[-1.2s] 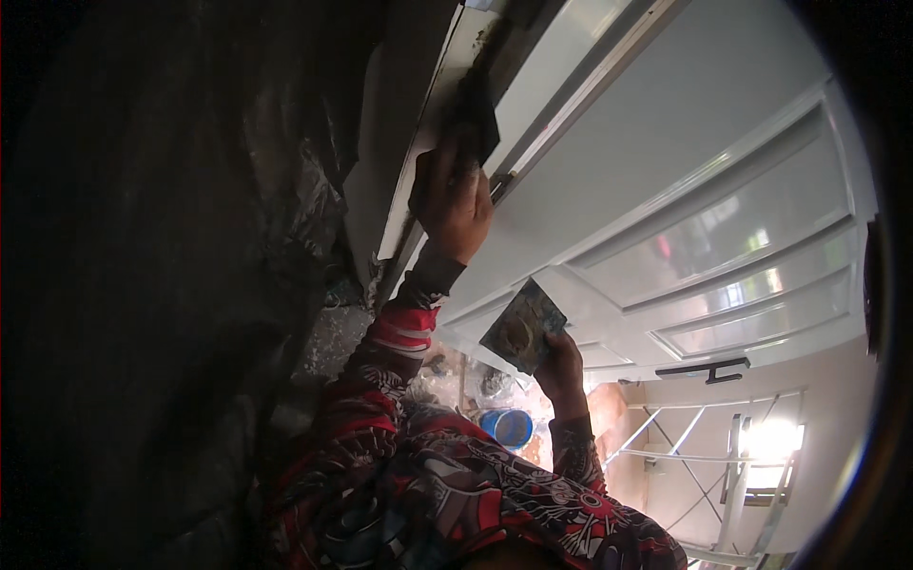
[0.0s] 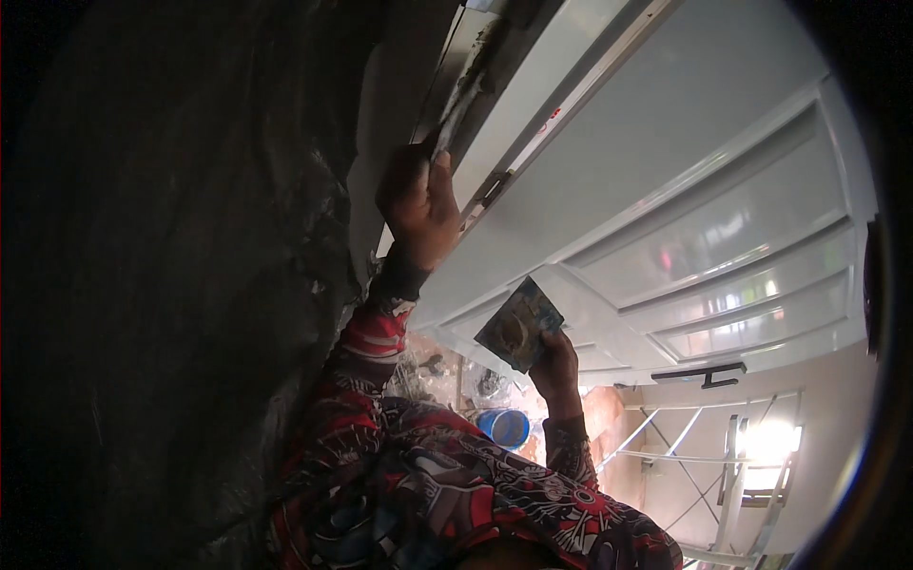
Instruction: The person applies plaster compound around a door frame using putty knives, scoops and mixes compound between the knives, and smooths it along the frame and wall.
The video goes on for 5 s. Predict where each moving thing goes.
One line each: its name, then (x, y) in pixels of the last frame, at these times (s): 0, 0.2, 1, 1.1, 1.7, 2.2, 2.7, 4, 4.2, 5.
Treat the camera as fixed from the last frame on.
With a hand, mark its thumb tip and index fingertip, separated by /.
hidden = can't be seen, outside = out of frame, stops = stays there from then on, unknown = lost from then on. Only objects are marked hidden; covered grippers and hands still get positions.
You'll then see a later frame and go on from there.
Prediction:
dark steel putty blade: (454, 117) (449, 108) (478, 126) (505, 108) (532, 102) (505, 145) (456, 206) (385, 308) (378, 321) (277, 267)
plaster-smeared putty blade: (519, 325) (519, 319) (519, 315) (525, 317) (523, 326) (529, 331) (523, 321) (471, 328) (473, 337) (458, 330)
left hand: (447, 156)/(444, 161) (448, 147)/(444, 148) (417, 146)/(433, 118) (428, 135)/(461, 99) (458, 112)/(502, 88) (425, 150)/(480, 122) (405, 208)/(444, 186) (356, 312)/(357, 303) (366, 329)/(373, 318) (273, 292)/(275, 282)
right hand: (543, 335)/(529, 323) (546, 329)/(530, 314) (544, 326)/(530, 307) (547, 328)/(534, 309) (547, 342)/(534, 324) (548, 345)/(540, 328) (550, 333)/(537, 314) (460, 356)/(467, 337) (470, 357)/(471, 341) (448, 351)/(451, 343)

